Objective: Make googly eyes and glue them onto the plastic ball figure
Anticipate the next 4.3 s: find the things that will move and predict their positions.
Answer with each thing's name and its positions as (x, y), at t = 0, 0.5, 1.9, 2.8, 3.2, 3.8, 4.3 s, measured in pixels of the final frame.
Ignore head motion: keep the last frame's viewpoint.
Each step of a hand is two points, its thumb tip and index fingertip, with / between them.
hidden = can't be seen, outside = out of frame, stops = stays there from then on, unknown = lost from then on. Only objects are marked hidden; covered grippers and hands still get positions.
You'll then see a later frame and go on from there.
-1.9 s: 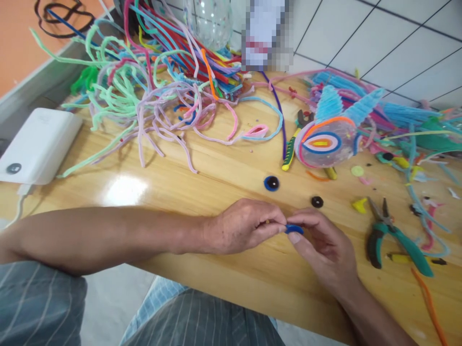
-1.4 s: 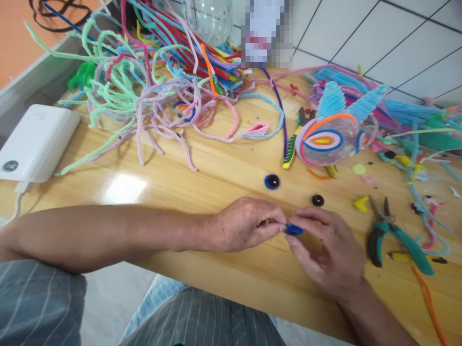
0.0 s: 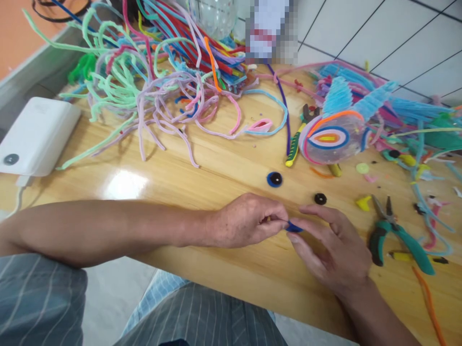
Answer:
blue coiled pipe cleaner disc: (294, 228) (294, 228) (298, 221) (297, 220) (298, 221) (293, 218) (290, 213)
left hand: (285, 224)/(281, 230) (283, 226)/(281, 231) (295, 228)/(288, 227) (301, 226)/(287, 222) (307, 228)/(291, 223) (302, 224)/(281, 219) (294, 234)/(278, 232)
right hand: (291, 230)/(289, 222) (292, 230)/(289, 224) (295, 222)/(290, 214) (297, 221)/(297, 214) (297, 222)/(298, 214) (294, 220)/(297, 209) (294, 214)/(294, 207)

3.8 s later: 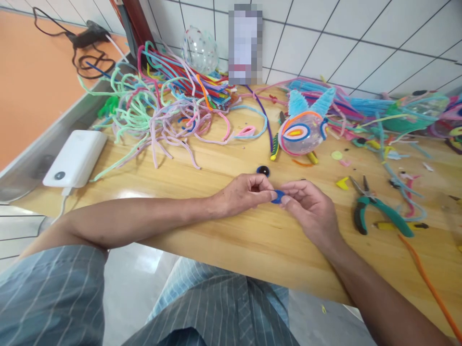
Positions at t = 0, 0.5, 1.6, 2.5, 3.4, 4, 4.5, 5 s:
blue coiled pipe cleaner disc: (278, 196) (276, 194) (271, 180) (279, 194) (280, 195) (280, 201) stops
left hand: (282, 196)/(269, 199) (277, 205)/(267, 208) (276, 246)/(259, 240) (278, 198)/(271, 194) (278, 196)/(271, 201) (273, 202)/(269, 204) stops
right hand: (279, 198)/(281, 190) (281, 196)/(281, 191) (279, 185)/(276, 174) (282, 196)/(280, 191) (281, 198)/(280, 191) (276, 201)/(274, 195) (278, 200)/(275, 195) (279, 200)/(277, 193)

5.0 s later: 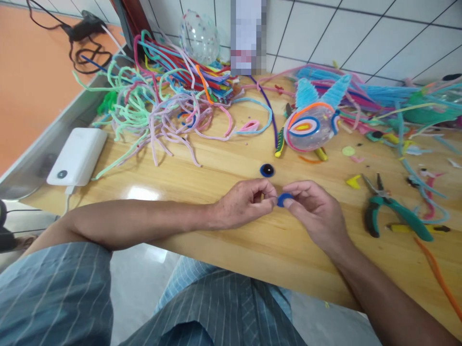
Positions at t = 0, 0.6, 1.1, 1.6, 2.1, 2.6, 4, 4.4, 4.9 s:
left hand: (278, 202)/(272, 203) (275, 202)/(270, 203) (280, 197)/(271, 200) (280, 198)/(271, 201) (283, 201)/(269, 204) (281, 195)/(271, 199) (286, 198)/(275, 202) (285, 200)/(273, 204) (282, 198)/(273, 204)
right hand: (283, 200)/(282, 192) (282, 199)/(284, 193) (282, 198)/(284, 192) (284, 197)/(281, 195) (283, 201)/(280, 192) (280, 200)/(282, 205) (283, 204)/(283, 207) (286, 204)/(285, 207) (287, 198)/(285, 201)

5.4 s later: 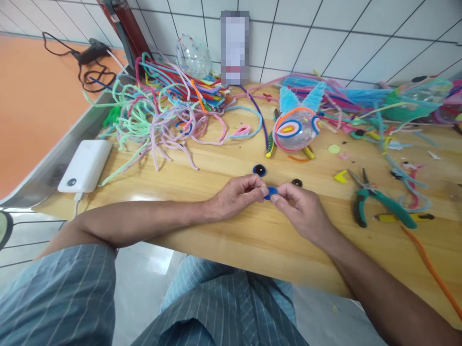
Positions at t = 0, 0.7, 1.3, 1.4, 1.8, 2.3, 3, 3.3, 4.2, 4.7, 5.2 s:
blue coiled pipe cleaner disc: (271, 193) (272, 194) (272, 192) (273, 191) (273, 194) (275, 197) (278, 203) (271, 203) (269, 197) (276, 174) (276, 174)
left hand: (271, 191)/(263, 197) (272, 195)/(262, 199) (275, 196)/(264, 201) (275, 196)/(264, 203) (276, 194)/(264, 203) (275, 195)/(264, 203) (273, 197)/(268, 205) (274, 197)/(268, 204) (270, 197)/(264, 205) (256, 178)/(259, 163) (258, 181)/(258, 172)
right hand: (275, 197)/(279, 204) (274, 199)/(279, 206) (275, 192)/(277, 199) (276, 193)/(278, 200) (279, 195)/(281, 203) (279, 193)/(280, 201) (279, 200)/(281, 206) (277, 199)/(279, 206) (275, 195)/(277, 199) (284, 180)/(286, 174) (289, 181)/(286, 174)

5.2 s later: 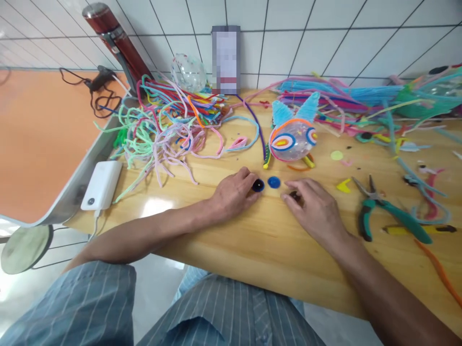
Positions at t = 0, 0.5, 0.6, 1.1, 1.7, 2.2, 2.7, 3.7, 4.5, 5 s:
blue coiled pipe cleaner disc: (274, 182) (274, 182) (274, 182) (269, 188) (268, 190) (272, 190) (282, 195) (285, 198) stops
black googly eye with blue rim: (258, 185) (274, 181) (274, 180) (268, 184) (267, 192) (271, 188) hidden hidden hidden (267, 184)
left hand: (257, 193)/(257, 184) (273, 186)/(272, 179) (273, 185)/(273, 179) (269, 190)/(269, 183) (271, 196)/(278, 188) (279, 198)/(279, 193) (286, 193)/(291, 190) (287, 197)/(294, 194) (285, 197)/(291, 190) (275, 193)/(273, 183)
right hand: (286, 193)/(284, 186) (300, 190)/(296, 185) (301, 189)/(297, 183) (280, 195)/(273, 185) (294, 192)/(286, 183) (294, 193)/(287, 180) (285, 201)/(285, 187) (285, 202)/(284, 190) (288, 201)/(285, 190) (288, 199)/(281, 198)

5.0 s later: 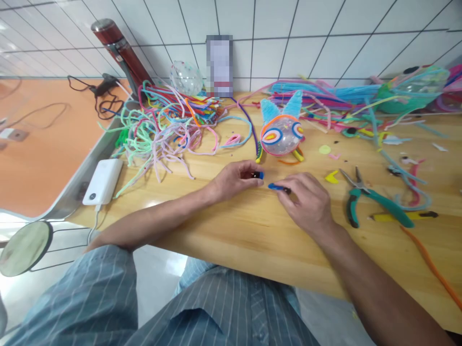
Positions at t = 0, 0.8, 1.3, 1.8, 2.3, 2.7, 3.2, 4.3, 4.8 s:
blue coiled pipe cleaner disc: (276, 187) (255, 199) (263, 197) (263, 197) (265, 199) (266, 197) (262, 197) stops
black googly eye with blue rim: (258, 175) (243, 187) stops
black plastic eye dome: (287, 191) (287, 191) (287, 191) (287, 191) (287, 191) (287, 191) (287, 191) (279, 197) (265, 196)
left hand: (265, 183)/(264, 175) (242, 190)/(246, 184) (255, 214)/(262, 197) (256, 226)/(261, 203) (256, 234)/(262, 205) (258, 233)/(265, 202) (263, 271)/(278, 241) (264, 260)/(275, 240) (261, 257)/(271, 242)
right hand: (277, 188)/(271, 187) (257, 202)/(254, 197) (269, 199)/(264, 192) (268, 199)/(262, 194) (271, 198)/(265, 191) (274, 188)/(269, 184) (296, 174)/(289, 170) (281, 197)/(279, 196) (268, 193)/(270, 194)

